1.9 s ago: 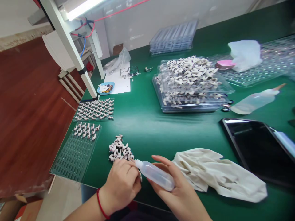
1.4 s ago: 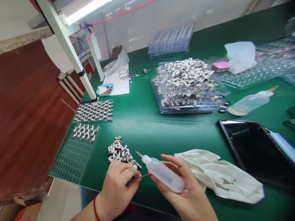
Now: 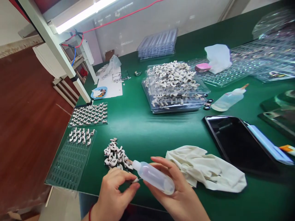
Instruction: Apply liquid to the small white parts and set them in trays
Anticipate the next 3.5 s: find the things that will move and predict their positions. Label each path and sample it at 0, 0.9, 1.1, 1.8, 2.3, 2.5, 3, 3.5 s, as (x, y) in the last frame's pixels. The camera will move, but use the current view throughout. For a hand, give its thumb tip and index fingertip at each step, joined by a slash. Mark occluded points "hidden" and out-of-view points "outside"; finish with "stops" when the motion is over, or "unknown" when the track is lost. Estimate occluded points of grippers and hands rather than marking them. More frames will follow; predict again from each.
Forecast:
translucent squeeze bottle with needle tip: (154, 177) (143, 153) (149, 150) (154, 159) (153, 162) (154, 164) (158, 165) (158, 168)
small white plastic part: (136, 180) (133, 171) (134, 168) (138, 171) (138, 175) (138, 175) (140, 178) (142, 180)
left hand: (138, 183)/(139, 182) (133, 171)/(135, 175) (133, 168)/(135, 171) (138, 170)/(137, 174) (138, 173)/(138, 177) (138, 175)/(139, 178) (139, 182)/(142, 181) (141, 182)/(142, 182)
right hand: (146, 177)/(150, 160) (139, 160)/(135, 142) (141, 156)/(142, 138) (144, 166)/(147, 147) (145, 170)/(146, 149) (146, 170)/(146, 151) (148, 170)/(151, 151) (148, 176)/(149, 154)

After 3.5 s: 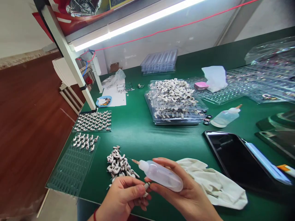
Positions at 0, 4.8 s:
translucent squeeze bottle with needle tip: (162, 176) (172, 197)
small white plastic part: (146, 187) (142, 211)
left hand: (146, 188)/(146, 189) (141, 212)/(142, 209)
right hand: (153, 182)/(154, 163) (169, 207)/(164, 184)

